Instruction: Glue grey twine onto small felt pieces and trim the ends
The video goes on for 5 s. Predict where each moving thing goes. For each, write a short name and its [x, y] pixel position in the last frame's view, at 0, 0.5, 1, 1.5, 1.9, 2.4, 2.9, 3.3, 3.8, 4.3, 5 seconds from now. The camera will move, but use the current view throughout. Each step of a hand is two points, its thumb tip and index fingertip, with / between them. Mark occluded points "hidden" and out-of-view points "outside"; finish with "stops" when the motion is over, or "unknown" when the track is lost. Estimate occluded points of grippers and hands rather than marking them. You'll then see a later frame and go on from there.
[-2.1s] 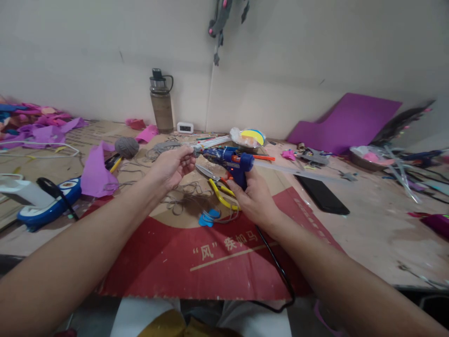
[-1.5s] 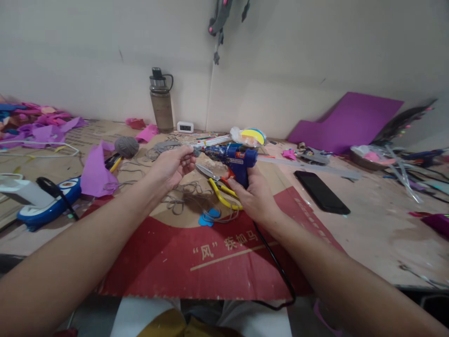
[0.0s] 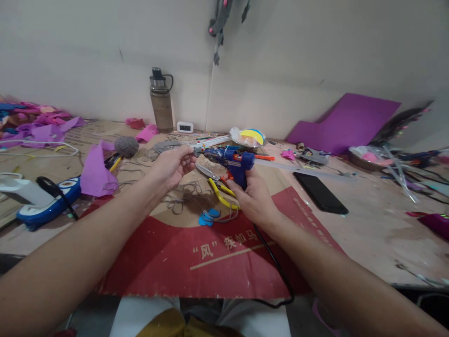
blue hot glue gun: [235, 158] [247, 160] [254, 161] [253, 170] [259, 172] stops
yellow and red handled scissors: [217, 185] [217, 185] [217, 185] [217, 185] [224, 173] [235, 153] [249, 132] [241, 136] [279, 128] [251, 132] [244, 146]
small grey felt piece: [197, 150] [199, 152] [203, 155] [197, 151] [202, 155] [197, 148] [200, 150] [219, 173] [222, 189] [237, 178] [212, 158]
loose grey twine: [188, 198] [188, 198] [188, 198] [188, 198] [188, 198] [188, 198] [188, 198] [206, 199] [235, 194] [215, 213] [195, 203]
left hand: [192, 150]/[191, 151] [195, 150]/[195, 152] [199, 154]/[201, 153] [195, 151]/[195, 149] [200, 155]/[200, 154] [193, 146]/[194, 143] [198, 149]/[197, 145] [218, 172]/[220, 164] [224, 187]/[221, 182] [238, 180]/[239, 173] [214, 157]/[207, 156]

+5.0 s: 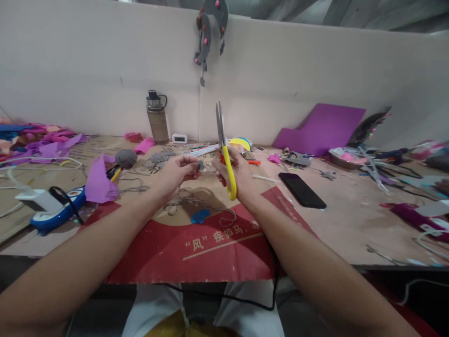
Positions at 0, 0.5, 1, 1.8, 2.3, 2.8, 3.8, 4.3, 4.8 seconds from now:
yellow and red handled scissors: [225, 154] [220, 158] [227, 155] [204, 169] [203, 169] [203, 169] [202, 171] [203, 172] [219, 160]
small grey felt piece: [201, 165] [206, 169] [209, 165] [185, 151] [184, 151] [184, 151] [184, 153] [183, 153] [190, 155]
left hand: [201, 163]/[196, 163] [204, 169]/[203, 166] [207, 165]/[207, 169] [185, 150]/[182, 152] [185, 151]/[182, 155] [184, 152]/[181, 155] [184, 152]/[179, 157] [184, 153]/[182, 155] [191, 156]/[189, 155]
right hand: [214, 159]/[218, 149] [208, 167]/[212, 155] [212, 165]/[216, 150] [198, 176]/[199, 177] [197, 176]/[198, 179] [196, 178]/[199, 182] [195, 180]/[200, 184] [195, 181]/[202, 185] [209, 165]/[208, 161]

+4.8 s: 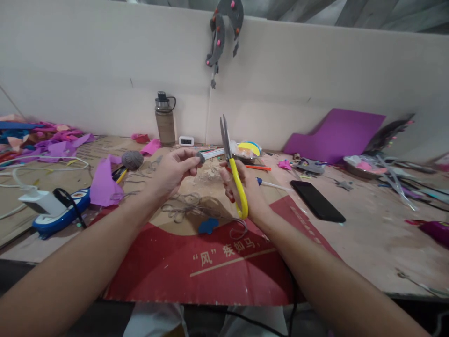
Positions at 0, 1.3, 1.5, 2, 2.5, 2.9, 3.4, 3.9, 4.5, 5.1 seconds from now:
yellow and red handled scissors: [232, 166] [223, 179] [222, 181] [216, 195] [225, 201] stops
small grey felt piece: [201, 159] [208, 179] [202, 183] [200, 176] [214, 181] [215, 183] [215, 183] [217, 184] hidden hidden
left hand: [201, 160]/[199, 159] [208, 178]/[202, 182] [201, 183]/[195, 187] [203, 171]/[197, 174] [216, 175]/[210, 182] [216, 180]/[211, 185] [216, 180]/[212, 184] [218, 181]/[211, 186] [217, 192]/[215, 191] [207, 201]/[212, 202]

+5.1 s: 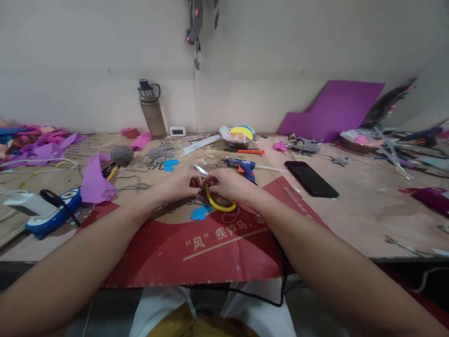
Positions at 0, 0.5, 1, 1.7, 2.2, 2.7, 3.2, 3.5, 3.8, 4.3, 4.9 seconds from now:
yellow and red handled scissors: [212, 189] [212, 189] [212, 189] [212, 189] [208, 185] [208, 172] [208, 156] [202, 171] [202, 171] [202, 170] [213, 159]
small grey felt piece: hidden [200, 165] [187, 155] [179, 149] [180, 148] [174, 145] [176, 146] [177, 147] [178, 149] [179, 150] [182, 151]
left hand: [198, 190]/[203, 191] [199, 165]/[197, 167] [187, 156]/[184, 156] [177, 149]/[175, 150] [179, 149]/[176, 146] [173, 146]/[171, 146] [175, 150]/[173, 147] [175, 151]/[173, 150] [180, 153]/[180, 150] [182, 155]/[182, 150] [186, 153]/[183, 150]
right hand: [212, 188]/[207, 188] [212, 165]/[206, 166] [193, 205]/[192, 206] [195, 179]/[200, 184] [220, 194]/[217, 185] unknown

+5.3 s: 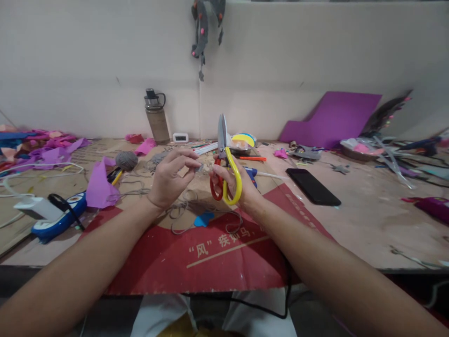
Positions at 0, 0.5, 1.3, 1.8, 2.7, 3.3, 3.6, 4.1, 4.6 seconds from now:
yellow and red handled scissors: [225, 159] [229, 159] [235, 155] [230, 157] [215, 166] [208, 174] [207, 174] [207, 174] [211, 170]
small grey felt piece: [201, 168] [207, 168] [208, 168] [209, 169] [194, 156] [191, 151] [190, 152] [190, 154] [186, 153]
left hand: [197, 171]/[200, 168] [206, 173]/[207, 163] [207, 171]/[203, 174] [209, 168]/[208, 174] [195, 160]/[195, 160] [192, 155]/[192, 158] [191, 157]/[192, 158] [193, 158]/[193, 159] [190, 158]/[187, 159]
right hand: [212, 164]/[216, 160] [213, 167]/[219, 156] [217, 162]/[225, 152] [213, 168]/[223, 158] [203, 179]/[208, 166] [198, 185]/[198, 177] [198, 184]/[199, 178] [198, 185]/[204, 185] [202, 178]/[205, 175]

